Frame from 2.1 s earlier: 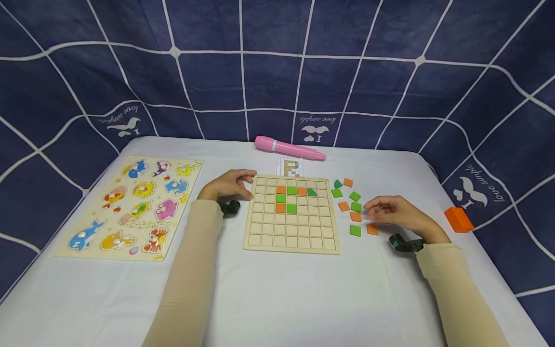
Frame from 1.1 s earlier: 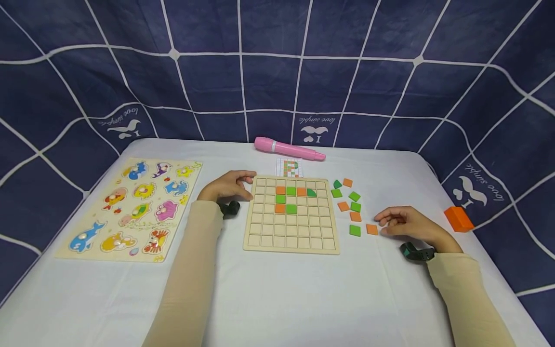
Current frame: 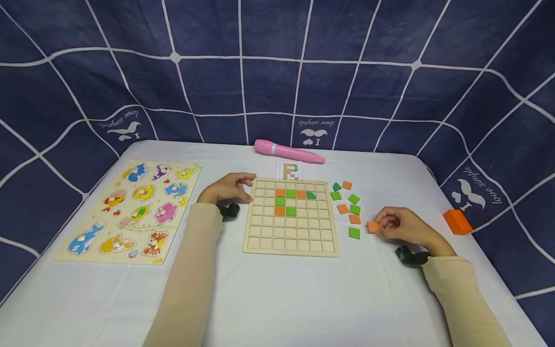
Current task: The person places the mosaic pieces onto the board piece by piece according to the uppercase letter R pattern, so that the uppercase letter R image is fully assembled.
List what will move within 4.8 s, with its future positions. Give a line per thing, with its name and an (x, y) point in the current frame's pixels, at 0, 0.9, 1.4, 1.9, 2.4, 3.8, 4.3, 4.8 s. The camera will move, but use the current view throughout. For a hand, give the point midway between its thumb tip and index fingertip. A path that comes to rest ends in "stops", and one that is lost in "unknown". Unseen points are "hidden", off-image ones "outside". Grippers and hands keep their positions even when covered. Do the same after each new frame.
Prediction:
orange square tile: (372, 227) (356, 222) (340, 212) (326, 208) (310, 208) (302, 212) stops
right hand: (378, 232) (362, 225) (341, 216) (326, 210) (309, 211) (303, 213) (315, 199) (336, 185)

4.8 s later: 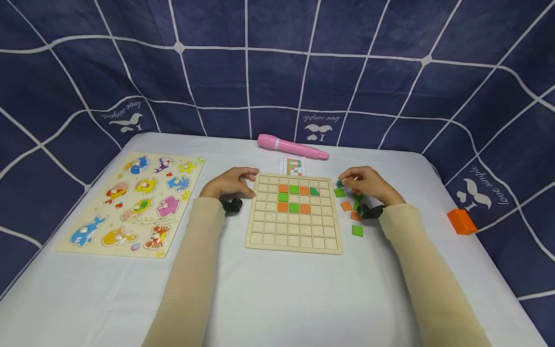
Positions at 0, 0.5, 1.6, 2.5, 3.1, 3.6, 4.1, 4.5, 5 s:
dark green quarter-circle tile: (340, 184) (341, 184) (345, 185) (348, 188) (331, 198) (319, 204) (317, 208) stops
right hand: (340, 182) (343, 181) (345, 185) (346, 188) (330, 197) (319, 204) (316, 206) stops

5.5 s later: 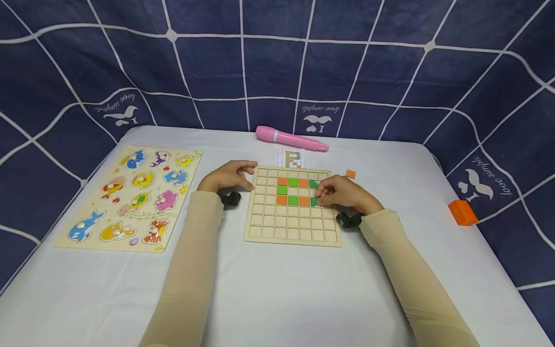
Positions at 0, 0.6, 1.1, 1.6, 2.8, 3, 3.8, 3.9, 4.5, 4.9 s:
green square tile: (357, 223) (357, 223) (357, 223) (357, 223) (357, 223) (357, 223) (356, 213) (355, 210) (337, 197) (324, 192)
right hand: (316, 203) (328, 197) (356, 205) (366, 212) (358, 223) (359, 225) (359, 215) (359, 213) (342, 200) (327, 194)

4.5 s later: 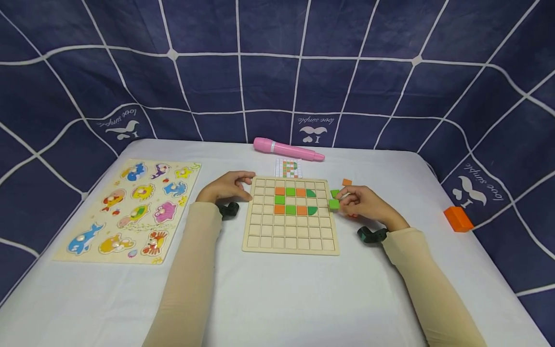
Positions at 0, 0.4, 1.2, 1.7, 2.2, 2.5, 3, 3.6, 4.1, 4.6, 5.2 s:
green square tile: (334, 204) (320, 199) (311, 201) stops
right hand: (338, 207) (324, 202) (313, 202) (313, 204) (313, 202) (313, 202) (325, 199) (353, 206) (360, 206) (362, 208) (360, 211)

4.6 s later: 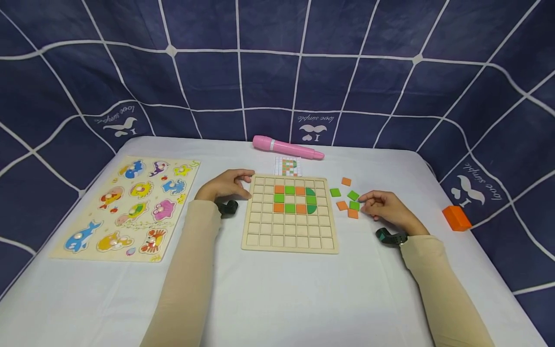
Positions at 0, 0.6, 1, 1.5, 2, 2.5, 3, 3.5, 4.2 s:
green square tile: (354, 205) (354, 205) (354, 205) (356, 203) (348, 202) (330, 206) (307, 214) (290, 216) (278, 217)
right hand: (361, 207) (359, 210) (359, 210) (360, 207) (352, 206) (334, 211) (310, 218) (291, 219) (280, 221)

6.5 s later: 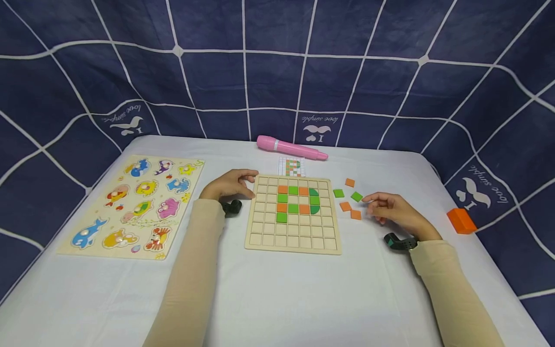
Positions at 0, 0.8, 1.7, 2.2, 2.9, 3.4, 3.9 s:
orange square tile: (356, 215) (356, 215) (356, 215) (357, 213) (339, 211) (320, 210) (300, 216)
right hand: (366, 208) (364, 211) (359, 219) (360, 216) (343, 216) (322, 214) (302, 218)

